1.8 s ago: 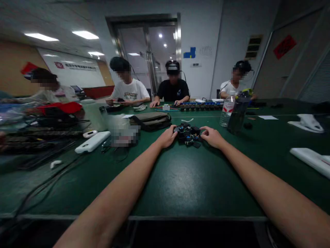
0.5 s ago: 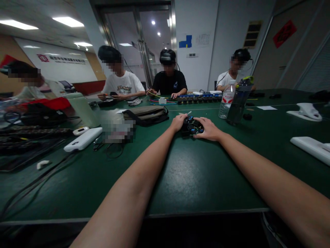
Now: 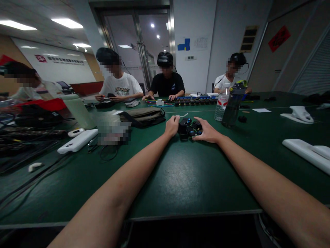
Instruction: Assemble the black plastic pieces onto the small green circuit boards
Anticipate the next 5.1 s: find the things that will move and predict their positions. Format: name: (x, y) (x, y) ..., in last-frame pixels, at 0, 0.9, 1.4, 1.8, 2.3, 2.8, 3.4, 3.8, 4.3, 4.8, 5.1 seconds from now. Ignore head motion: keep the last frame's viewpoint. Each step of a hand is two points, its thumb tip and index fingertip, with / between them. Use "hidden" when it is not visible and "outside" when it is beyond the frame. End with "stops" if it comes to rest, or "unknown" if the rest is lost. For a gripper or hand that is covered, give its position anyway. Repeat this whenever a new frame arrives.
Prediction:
bunch of small green circuit boards: (192, 129) (186, 133) (191, 132) (186, 134) stops
black plastic housing: hidden hidden (177, 129) (169, 129) hidden hidden hidden hidden hidden (150, 130) (150, 130)
black plastic housing: hidden hidden hidden hidden hidden (173, 127) (161, 131) (160, 131) (157, 127) stops
black plastic housing: (184, 136) (184, 136) (184, 136) (184, 136) (184, 136) (184, 136) (184, 136) (184, 136) (184, 136) (183, 136) (175, 133)
left hand: (178, 116)/(180, 119) (178, 127)/(176, 126) (176, 133)/(179, 126) (169, 133)/(168, 130) (170, 130)/(168, 120) (177, 130)/(174, 124) (164, 133)/(159, 124) (162, 137)/(164, 126) (162, 129)/(158, 123) (187, 140)/(189, 132) (177, 136)/(180, 129)
right hand: (193, 139)/(193, 118) (196, 135)/(195, 124) (199, 130)/(198, 125) (205, 128)/(204, 124) (199, 118)/(198, 118) (191, 121)/(190, 123) (197, 122)/(197, 125) (199, 121)/(198, 125) (191, 129)/(190, 126) (190, 135)/(188, 133) (192, 135)/(190, 133)

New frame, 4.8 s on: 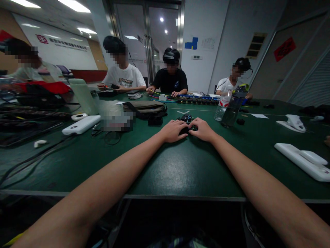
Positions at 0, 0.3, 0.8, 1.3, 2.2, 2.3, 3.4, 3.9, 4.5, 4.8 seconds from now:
black plastic housing: (183, 130) (176, 127) (167, 122) stops
left hand: (187, 135)/(189, 128) (177, 131)/(181, 124) (166, 125)/(170, 121) (180, 129)/(182, 121) (185, 133)/(188, 126) (183, 132)/(188, 125) (181, 132)/(185, 124) (184, 135)/(183, 129) (185, 134)/(181, 131) (184, 132)/(182, 130)
right hand: (189, 131)/(188, 129) (191, 131)/(189, 129) (196, 128)/(194, 128) (200, 122)/(199, 121) (191, 130)/(192, 125) (191, 128)/(192, 124) (187, 132)/(188, 128) (186, 131)/(189, 133) (186, 132)/(184, 128) (185, 133)/(185, 129)

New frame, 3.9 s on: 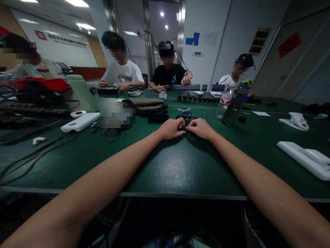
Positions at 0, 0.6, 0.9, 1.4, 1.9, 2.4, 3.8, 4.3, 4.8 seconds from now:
black plastic housing: (183, 126) (183, 126) (183, 126) (175, 123) (158, 127) (158, 128) hidden (140, 127) (140, 127)
left hand: (184, 133)/(184, 127) (185, 132)/(181, 128) (185, 130)/(182, 128) (174, 126)/(173, 125) (159, 120)/(157, 121) (157, 126)/(155, 127) (148, 130)/(141, 114) (179, 125)/(182, 117) (188, 120)/(188, 109)
right hand: (186, 128)/(190, 131) (186, 130)/(184, 126) (186, 130)/(186, 127) (187, 131)/(186, 128) (188, 130)/(187, 129) (188, 130)/(187, 129) (191, 127)/(190, 129) (188, 128)/(186, 119) (195, 124)/(195, 119)

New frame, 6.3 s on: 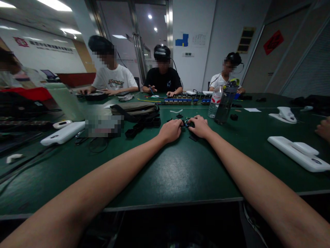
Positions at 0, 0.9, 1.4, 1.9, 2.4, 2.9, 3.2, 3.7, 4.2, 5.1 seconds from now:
bunch of small green circuit boards: (187, 124) (190, 128) (195, 126) (195, 126) (190, 124) (191, 123) (190, 124) (190, 123) (190, 123) (190, 127)
left hand: (180, 128)/(182, 126) (164, 138)/(166, 134) (163, 131)/(161, 133) (175, 142)/(178, 134) (160, 133)/(160, 127) (169, 132)/(166, 125) (179, 128)/(177, 118) (185, 122)/(182, 116) (182, 122)/(180, 122) (190, 128)/(188, 125)
right hand: (189, 128)/(187, 124) (182, 133)/(179, 130) (174, 138)/(175, 135) (181, 131)/(174, 128) (189, 123)/(187, 125) (188, 129)/(189, 118) (188, 129)/(188, 122) (188, 128)/(189, 120) (190, 125)/(192, 123) (190, 123)/(190, 117)

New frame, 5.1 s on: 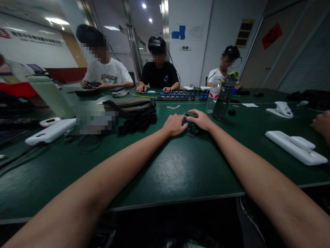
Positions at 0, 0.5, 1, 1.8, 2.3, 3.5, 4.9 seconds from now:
bunch of small green circuit boards: (187, 123) (187, 123) (188, 121) (188, 121) (187, 119) (186, 118) (178, 118)
flat black plastic cover: (191, 135) (191, 135) (191, 135) (191, 135) (191, 135) (191, 135) (193, 126)
left hand: (188, 124)/(185, 121) (188, 127)/(189, 117) (191, 127)/(186, 116) (194, 129)/(188, 116) (190, 126)/(185, 115) (189, 123)/(184, 116) (177, 131)/(170, 126)
right hand: (187, 118)/(187, 113) (185, 119)/(185, 119) (194, 110)/(188, 111) (192, 114)/(187, 117) (191, 116)/(186, 111) (193, 115)/(187, 109) (187, 133)/(188, 125)

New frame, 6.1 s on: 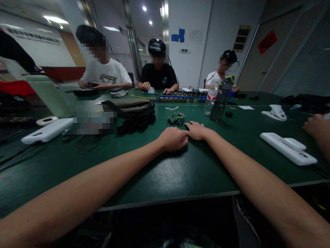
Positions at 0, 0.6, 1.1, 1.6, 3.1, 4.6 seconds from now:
left hand: (186, 139)/(183, 140) (186, 139)/(180, 142) (173, 127)/(173, 118) (152, 120)/(142, 116) (154, 123)/(141, 116) (156, 123)/(148, 112)
right hand: (181, 131)/(185, 124) (200, 121)/(197, 122) (198, 116)/(195, 117) (193, 121)/(191, 120) (193, 123)/(190, 123) (192, 124)/(190, 123)

